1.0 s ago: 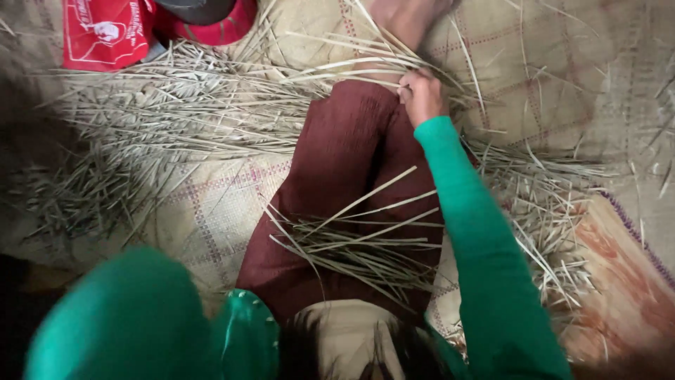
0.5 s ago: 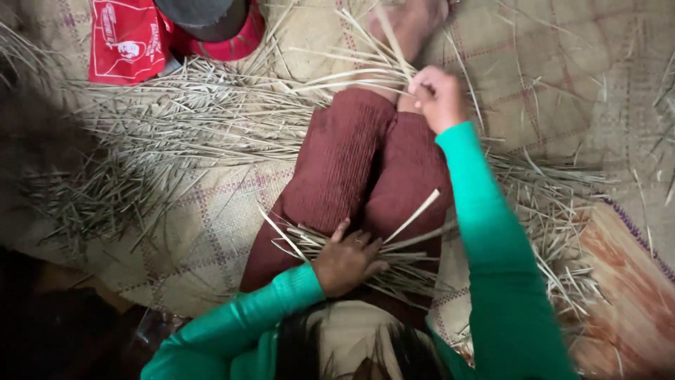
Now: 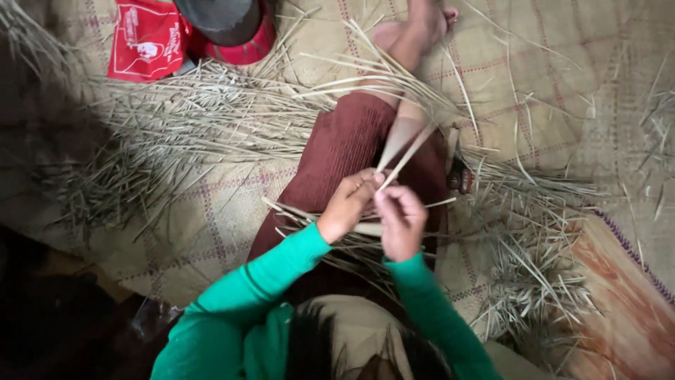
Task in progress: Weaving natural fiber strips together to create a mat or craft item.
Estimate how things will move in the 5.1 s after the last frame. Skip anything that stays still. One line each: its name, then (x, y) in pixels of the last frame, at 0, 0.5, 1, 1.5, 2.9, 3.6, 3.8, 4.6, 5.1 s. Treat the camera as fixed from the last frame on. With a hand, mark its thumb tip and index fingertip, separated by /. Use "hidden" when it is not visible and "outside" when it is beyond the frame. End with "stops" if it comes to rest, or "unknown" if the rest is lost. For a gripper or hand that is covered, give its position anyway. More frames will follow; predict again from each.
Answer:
long pale folded fiber strip: (401, 161) (358, 139) (407, 168) (407, 175) (334, 165) (308, 163) (301, 184) (408, 205) (404, 221)
small bundle of dried fiber strips: (353, 245) (353, 245) (353, 245) (353, 245) (353, 245) (353, 245) (353, 245) (353, 245) (349, 216)
left hand: (385, 195)/(387, 177) (351, 179)/(369, 184) (372, 210)/(376, 216) (343, 194)/(346, 187) (279, 184)/(281, 182) (261, 176)/(263, 178) (225, 168)/(229, 161) (321, 156)/(311, 150) (364, 188)/(366, 188)
right hand: (401, 181)/(403, 182) (359, 214)/(357, 211) (422, 147)/(411, 150) (453, 152)/(450, 151) (333, 195)/(325, 179) (329, 200)/(325, 185) (341, 193)/(339, 177) (385, 206)/(375, 189) (343, 245)/(355, 190)

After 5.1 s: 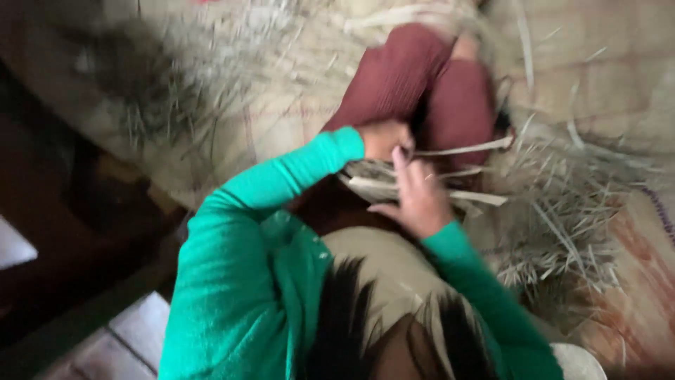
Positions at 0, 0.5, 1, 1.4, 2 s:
long pale folded fiber strip: (443, 193) (454, 181) hidden hidden hidden
small bundle of dried fiber strips: (382, 179) (403, 204) (399, 235) (411, 219) (411, 219)
left hand: (403, 154)/(405, 155) (394, 198)/(405, 160) (385, 236)/(397, 223) (445, 146)/(442, 131) (459, 132)/(463, 130)
right hand: (372, 207)/(397, 151) (383, 222)/(394, 193) (449, 113)/(446, 111) (486, 59)/(485, 49) (485, 36)/(485, 32)

